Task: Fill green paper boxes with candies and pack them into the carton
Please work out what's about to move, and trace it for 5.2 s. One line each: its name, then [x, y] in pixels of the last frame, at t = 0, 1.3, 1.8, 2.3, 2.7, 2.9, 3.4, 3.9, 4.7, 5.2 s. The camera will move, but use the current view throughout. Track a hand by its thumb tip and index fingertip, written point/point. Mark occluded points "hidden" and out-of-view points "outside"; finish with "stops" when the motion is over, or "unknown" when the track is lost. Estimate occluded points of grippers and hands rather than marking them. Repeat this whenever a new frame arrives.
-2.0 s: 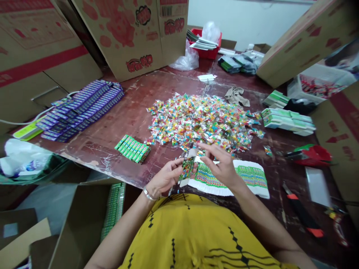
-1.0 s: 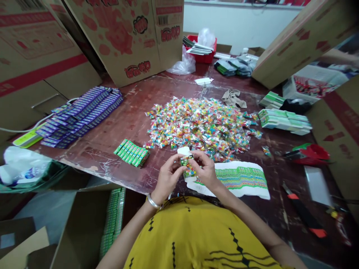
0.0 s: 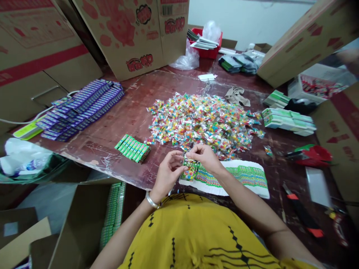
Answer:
green paper candy box: [189, 170] [180, 156] [180, 155] [182, 162] [181, 164] [182, 164] [174, 161] [146, 152] [148, 155] [148, 155]
left hand: [187, 167]/[182, 155] [182, 163]/[179, 155] [181, 160]/[173, 145] [181, 161]/[175, 152] [181, 164]/[175, 153] [181, 164]/[176, 150] [173, 161]/[167, 153] [154, 156]/[147, 149] [191, 168]/[189, 169] [187, 169]/[192, 160]
right hand: [186, 155]/[191, 157] [188, 136]/[186, 132] [182, 149]/[181, 145] [181, 152]/[183, 147] [178, 152]/[182, 152] [178, 150]/[183, 153] [175, 174]/[172, 151] [195, 151]/[192, 147] [199, 153]/[198, 154] [190, 168]/[189, 160]

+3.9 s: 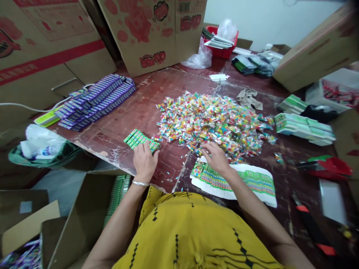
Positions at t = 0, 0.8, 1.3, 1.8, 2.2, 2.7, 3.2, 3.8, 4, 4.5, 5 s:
green paper candy box: [197, 170] [201, 168] [196, 165] [191, 157] [190, 162] [192, 165] [190, 167] [181, 170] [173, 165] [176, 160] [179, 157]
left hand: [161, 152]/[155, 144] [199, 168]/[196, 168] [195, 168]/[199, 160] [190, 160]/[183, 147] [191, 162]/[188, 154] [191, 164]/[187, 154] [190, 166]/[185, 155] [180, 165]/[174, 159] [173, 168]/[169, 160] [175, 165]/[173, 160] [179, 162]/[173, 152]
right hand: [202, 151]/[199, 147] [207, 153]/[206, 154] [198, 168]/[196, 159] [196, 158]/[197, 151] [194, 160]/[194, 149] [195, 156]/[196, 156] [190, 154]/[193, 157] [184, 178]/[176, 152] [172, 149]/[171, 137] [183, 133]/[183, 136] [184, 146]/[181, 148]

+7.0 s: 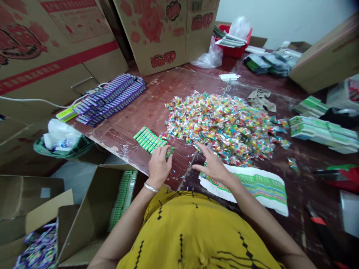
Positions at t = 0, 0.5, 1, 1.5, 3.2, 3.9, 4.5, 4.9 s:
green paper candy box: [207, 171] [207, 171] [208, 170] [208, 171] [200, 164] [200, 165] [192, 158] [196, 159]
left hand: [172, 155]/[171, 147] [202, 176]/[198, 156] [209, 182]/[203, 160] [207, 170]/[206, 170] [201, 158]/[193, 147] [199, 163]/[197, 152] [190, 162]/[185, 153] [196, 164]/[196, 157]
right hand: [194, 167]/[196, 144] [218, 161]/[215, 160] [209, 162]/[208, 159] [214, 158]/[213, 160] [200, 153]/[204, 150] [202, 158]/[202, 156] [220, 147]/[223, 140] [228, 143]/[230, 139]

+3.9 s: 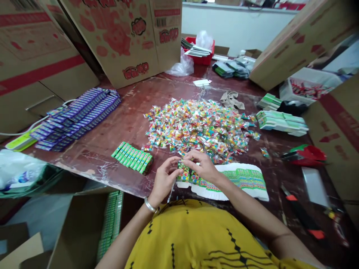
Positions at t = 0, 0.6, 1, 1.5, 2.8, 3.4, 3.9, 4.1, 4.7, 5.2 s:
green paper candy box: [183, 172] [177, 166] [181, 167] [186, 164] [186, 166] [184, 169] [180, 165] [179, 167] [151, 166] [151, 166]
left hand: [183, 170]/[180, 159] [174, 170]/[169, 163] [181, 171]/[181, 164] [186, 168]/[184, 162] [186, 167]/[177, 157] [184, 171]/[180, 157] [181, 165]/[175, 157] [177, 167]/[171, 158] [183, 176]/[176, 160] [196, 185]/[191, 165]
right hand: [184, 165]/[185, 163] [202, 150]/[204, 142] [209, 144]/[210, 140] [211, 138]/[209, 140] [184, 156]/[187, 155] [183, 155]/[186, 160] [182, 179]/[178, 154] [180, 181]/[176, 155] [204, 161]/[203, 162] [202, 166]/[201, 161]

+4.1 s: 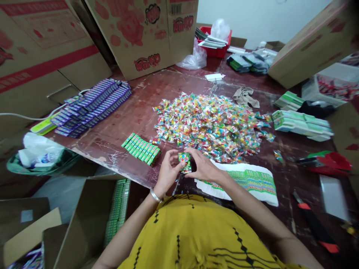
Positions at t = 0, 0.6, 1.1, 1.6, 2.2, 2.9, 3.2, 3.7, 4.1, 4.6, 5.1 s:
green paper candy box: [185, 162] [157, 158] stops
green paper candy box: [202, 172] [202, 172] [202, 172] [202, 172] [203, 175] [195, 173] [198, 172] [194, 162] [197, 166] [197, 170] [195, 169]
left hand: [183, 162]/[178, 153] [188, 171]/[182, 155] [201, 181]/[197, 161] [197, 180]/[193, 162] [198, 180]/[194, 171] [195, 178]/[203, 164] [198, 182]/[204, 170] [194, 162]/[192, 158] [195, 167]/[194, 156] [195, 168]/[189, 157] [193, 167]/[192, 155]
right hand: [186, 176]/[184, 150] [211, 158]/[210, 159] [209, 163]/[208, 158] [200, 172]/[203, 165] [204, 165]/[205, 166] [201, 172]/[196, 158] [201, 175]/[203, 172] [200, 159]/[204, 150] [200, 160]/[200, 156] [197, 159]/[199, 159] [197, 157]/[198, 160]

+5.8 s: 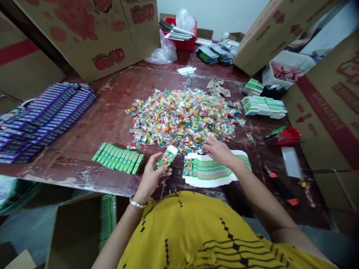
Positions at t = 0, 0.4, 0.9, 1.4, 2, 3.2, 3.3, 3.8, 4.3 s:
green paper candy box: [167, 158] [173, 161] [179, 162] [180, 157] [180, 165] [165, 162] [151, 162] [143, 164] [143, 164]
clear-wrapped colorful candy packet: hidden [201, 149] [198, 139] hidden hidden hidden hidden hidden hidden
left hand: [167, 164]/[163, 156] [175, 165]/[174, 158] [179, 165]/[177, 159] [180, 162]/[174, 150] [180, 166]/[172, 156] [163, 165]/[159, 163] [154, 165]/[150, 163] [185, 176]/[178, 160] [188, 177]/[180, 162]
right hand: [206, 151]/[202, 151] [205, 149]/[201, 148] [203, 140]/[201, 140] [183, 152]/[179, 149] [180, 155]/[183, 154] [176, 175]/[172, 148] [183, 161]/[180, 142] [192, 157]/[193, 155] [193, 157]/[194, 155]

